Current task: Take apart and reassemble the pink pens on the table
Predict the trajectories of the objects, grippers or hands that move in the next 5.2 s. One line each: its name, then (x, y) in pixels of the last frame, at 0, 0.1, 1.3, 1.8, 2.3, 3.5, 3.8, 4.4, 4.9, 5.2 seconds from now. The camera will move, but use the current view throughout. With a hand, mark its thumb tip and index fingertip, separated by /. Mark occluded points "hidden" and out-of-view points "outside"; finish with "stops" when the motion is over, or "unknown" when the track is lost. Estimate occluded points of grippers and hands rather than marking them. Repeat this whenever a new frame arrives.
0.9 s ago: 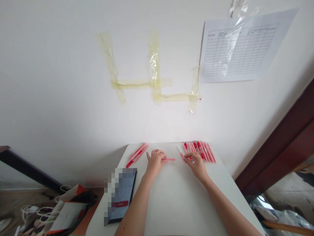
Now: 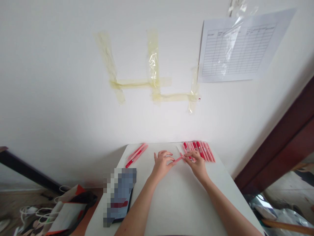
pink pen: (177, 161) (177, 161) (172, 157) (170, 158) (168, 157) (170, 158) (176, 158) stops
left hand: (176, 164)/(175, 163) (176, 165)/(176, 164) (172, 159)/(173, 160) (170, 161)/(169, 159) (168, 161)/(167, 158) (167, 161)/(166, 159) (170, 163)/(170, 160) stops
right hand: (184, 157)/(185, 157) (184, 157)/(184, 157) (184, 161)/(182, 158) (184, 160)/(182, 158) (188, 156)/(185, 154) (191, 156)/(186, 154) (188, 157)/(184, 156) stops

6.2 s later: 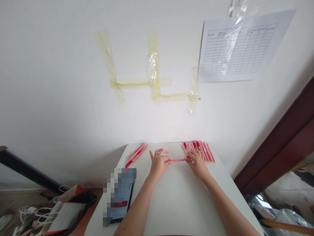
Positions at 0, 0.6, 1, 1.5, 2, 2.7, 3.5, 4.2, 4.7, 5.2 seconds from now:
pink pen: (178, 160) (178, 159) (177, 159) (177, 159) (176, 161) (195, 159) (195, 159) (195, 160) (195, 159) (202, 146)
left hand: (171, 162)/(171, 162) (171, 162)/(171, 161) (171, 162)/(171, 161) (170, 161)/(170, 160) (174, 164)/(172, 161) (167, 158)/(167, 152) (167, 159)/(167, 154) stops
right hand: (186, 158)/(186, 160) (186, 157)/(186, 159) (184, 158)/(185, 158) (185, 158)/(184, 155) (180, 162)/(175, 160) (204, 147)/(200, 159) (206, 148)/(203, 160) (204, 149)/(203, 160) (205, 148)/(200, 158) (201, 150)/(199, 144)

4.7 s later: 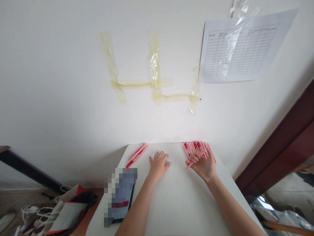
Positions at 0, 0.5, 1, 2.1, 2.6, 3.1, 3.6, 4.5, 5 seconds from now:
pink pen: (196, 159) (203, 147) (200, 146) (201, 149) hidden hidden hidden hidden hidden
pink pen: (138, 151) (138, 151) (138, 151) (138, 151) (139, 151) (138, 153) (138, 154) (170, 155) (176, 159)
left hand: (169, 163)/(168, 156) (169, 163)/(168, 156) (169, 163)/(168, 156) (167, 161)/(165, 154) (149, 154)/(141, 149) (144, 155)/(144, 152) (144, 154)/(145, 153) (166, 157)/(167, 156) (173, 161)/(173, 158)
right hand: (206, 148)/(201, 158) (202, 151)/(200, 144) (199, 149)/(199, 148) (199, 152)/(197, 147) (194, 154)/(193, 152) (195, 154)/(193, 152) (195, 154)/(193, 152) (187, 157)/(185, 152) (186, 158)/(185, 162)

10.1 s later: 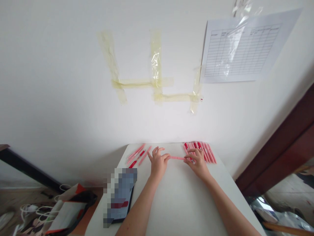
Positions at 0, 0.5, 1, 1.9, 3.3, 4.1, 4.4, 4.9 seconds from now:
pink pen: (176, 158) (176, 158) (176, 158) (170, 160) stops
right hand: (185, 160)/(185, 158) (185, 158)/(185, 159) (186, 158)/(186, 160) (185, 161)/(185, 161) (190, 158)/(189, 158) (186, 158)/(190, 162) stops

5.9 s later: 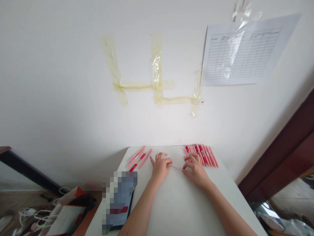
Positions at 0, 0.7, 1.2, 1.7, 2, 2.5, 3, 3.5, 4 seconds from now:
white pen refill: (176, 167) (175, 166) (175, 166) (175, 166) (176, 166) (177, 166) (182, 161) stops
right hand: (184, 169)/(184, 169) (186, 164)/(187, 166) (186, 165)/(187, 166) (186, 163)/(186, 164) (182, 168)/(182, 167) (186, 167)/(185, 168) (192, 165)/(193, 167) (186, 167)/(187, 169) (184, 167)/(186, 169)

